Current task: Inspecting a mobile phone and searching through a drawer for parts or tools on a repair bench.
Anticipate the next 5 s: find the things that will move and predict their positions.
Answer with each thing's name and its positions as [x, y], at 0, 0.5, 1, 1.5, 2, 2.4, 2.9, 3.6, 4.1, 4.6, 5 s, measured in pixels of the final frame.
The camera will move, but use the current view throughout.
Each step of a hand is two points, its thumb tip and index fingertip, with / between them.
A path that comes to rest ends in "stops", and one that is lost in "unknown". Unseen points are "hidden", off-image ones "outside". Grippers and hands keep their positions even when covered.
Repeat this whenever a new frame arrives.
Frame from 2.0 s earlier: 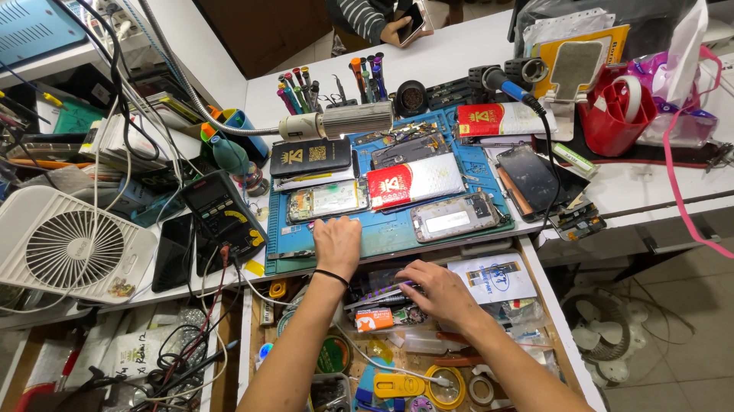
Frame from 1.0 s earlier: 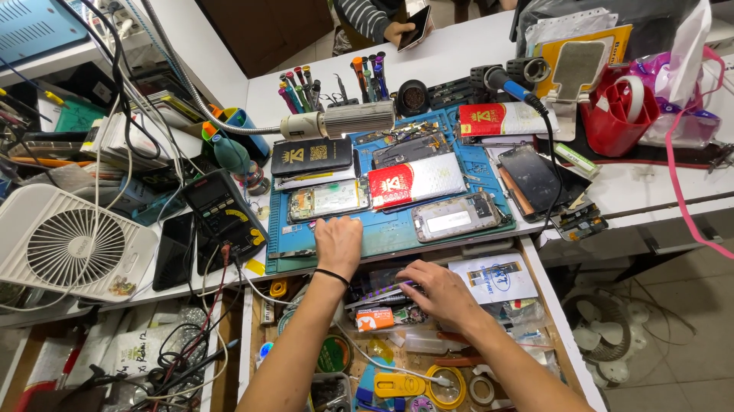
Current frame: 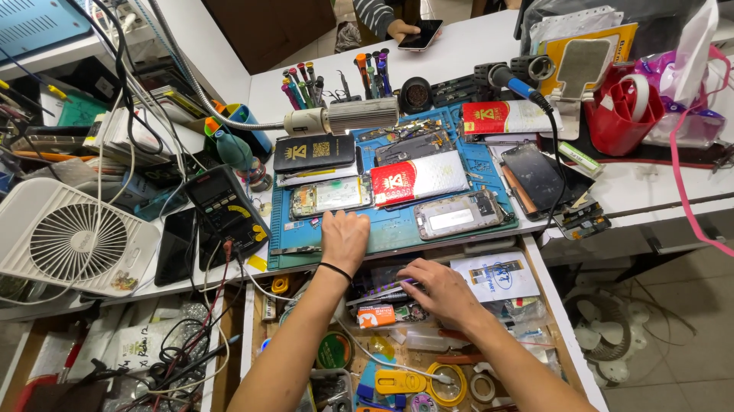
left hand: [357, 224]/[360, 230] [356, 225]/[359, 230] [348, 221]/[352, 231] [347, 224]/[350, 232] [349, 226]/[351, 229] [349, 223]/[352, 227] [351, 216]/[358, 214] [346, 217]/[346, 226] [347, 221]/[349, 230] [349, 221]/[355, 220] [344, 223]/[364, 194]

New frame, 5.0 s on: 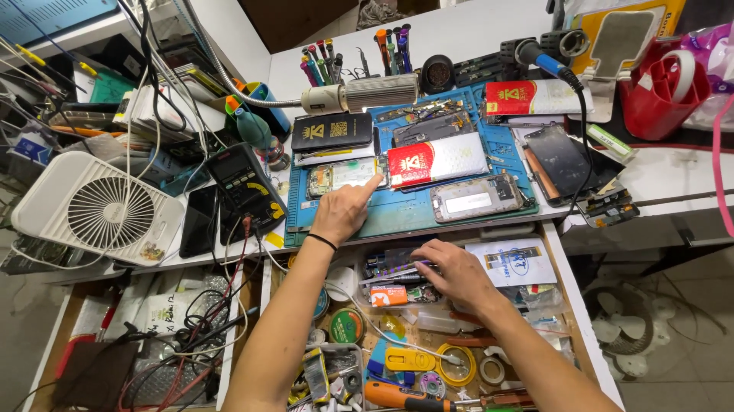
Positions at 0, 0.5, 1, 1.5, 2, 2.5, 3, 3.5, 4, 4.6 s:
left hand: [358, 203]/[378, 175] [362, 196]/[373, 192] [370, 204]/[367, 198] [372, 203]/[371, 203] [369, 199]/[368, 201] [370, 199]/[368, 202] [346, 205]/[337, 224] [422, 234]/[434, 213] [461, 222]/[465, 177] [460, 227]/[458, 182]
right hand: [417, 266]/[413, 259] [417, 266]/[413, 259] [416, 266]/[412, 260] [416, 266]/[412, 259] [416, 266]/[413, 259] [418, 265]/[414, 259] [423, 256]/[417, 253] [428, 249]/[447, 272] [427, 253]/[440, 269] [432, 254]/[439, 261]

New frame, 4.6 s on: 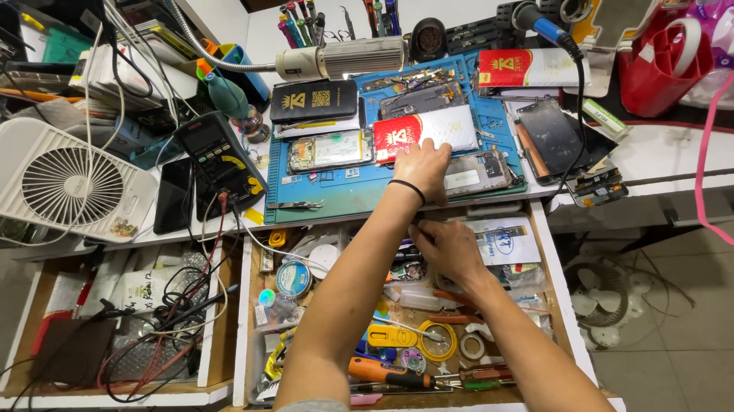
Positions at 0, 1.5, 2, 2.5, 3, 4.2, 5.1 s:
gray phone housing with white label: [470, 174] [384, 229] [451, 187] [446, 188] [386, 245] [396, 247] [397, 247]
small black precision screwdriver: hidden hidden hidden hidden [341, 213] [366, 206] hidden
left hand: [444, 205]/[444, 157] [367, 258]/[368, 231] [390, 258]/[396, 253] [370, 247]/[375, 238] [347, 216]/[356, 208] [356, 206]/[390, 184] [353, 190]/[389, 166]
right hand: [413, 233]/[420, 239] [379, 249]/[370, 253] [449, 193]/[441, 189] [443, 192]/[431, 197] [390, 252]/[385, 259] [394, 245]/[391, 255] [395, 244]/[395, 256]

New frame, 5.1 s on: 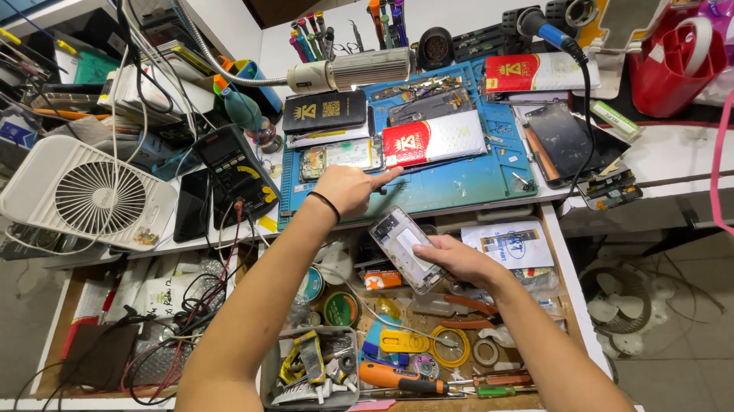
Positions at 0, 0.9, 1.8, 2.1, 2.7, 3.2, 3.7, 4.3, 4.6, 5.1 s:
gray phone housing with white label: [408, 250] [408, 249] [408, 250] [408, 249] [409, 249] [409, 246] [408, 249] [408, 249] [402, 247] [394, 241]
small black precision screwdriver: hidden hidden [385, 190] [387, 186] [377, 196] [374, 212] [374, 211] [369, 193] [333, 198] [304, 214]
left hand: [364, 195]/[399, 171] [373, 197]/[405, 172] [378, 196]/[401, 177] [381, 196]/[399, 179] [369, 204]/[390, 183] [364, 213]/[394, 191] [364, 209]/[399, 186] [360, 200]/[384, 165] [340, 200]/[332, 159] [308, 209]/[291, 194]
right hand: [406, 246]/[407, 259] [407, 246]/[408, 258] [405, 249]/[406, 260] [406, 248]/[406, 259] [405, 247]/[406, 259] [406, 248]/[406, 260] [405, 248]/[406, 260] [406, 249]/[406, 260] [404, 258]/[408, 261] [397, 244]/[391, 246]

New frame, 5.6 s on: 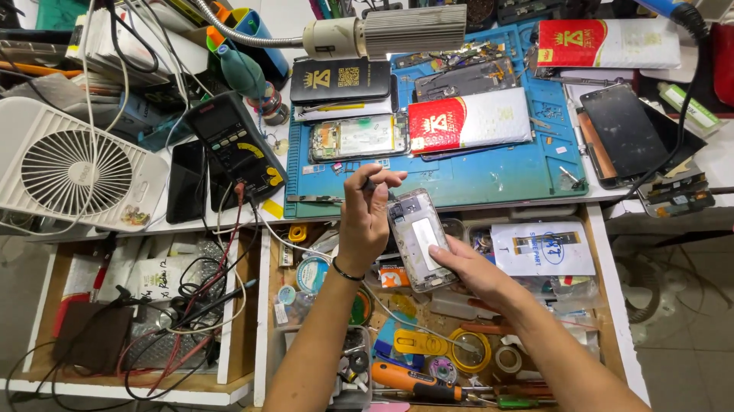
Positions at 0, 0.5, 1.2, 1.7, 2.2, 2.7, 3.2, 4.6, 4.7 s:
gray phone housing with white label: [422, 240] [426, 242] [441, 220] [448, 217] [422, 277] [440, 234] [430, 239] [437, 231] [438, 232]
small black precision screwdriver: [378, 188] [407, 195] [376, 254] [376, 248] [350, 239] [356, 243] [347, 247] [395, 220] [395, 221]
left hand: [381, 186]/[379, 166] [412, 198]/[416, 177] [392, 254]/[399, 246] [395, 247]/[404, 243] [364, 232]/[380, 229] [360, 234]/[377, 226] [346, 236]/[346, 220] [403, 224]/[394, 201] [406, 225]/[397, 204]
right hand: [430, 248]/[417, 239] [429, 250]/[422, 236] [445, 235]/[428, 229] [512, 226]/[442, 241] [443, 262]/[400, 257] [467, 233]/[440, 202] [448, 242]/[439, 212] [452, 240]/[427, 233] [452, 240]/[428, 233]

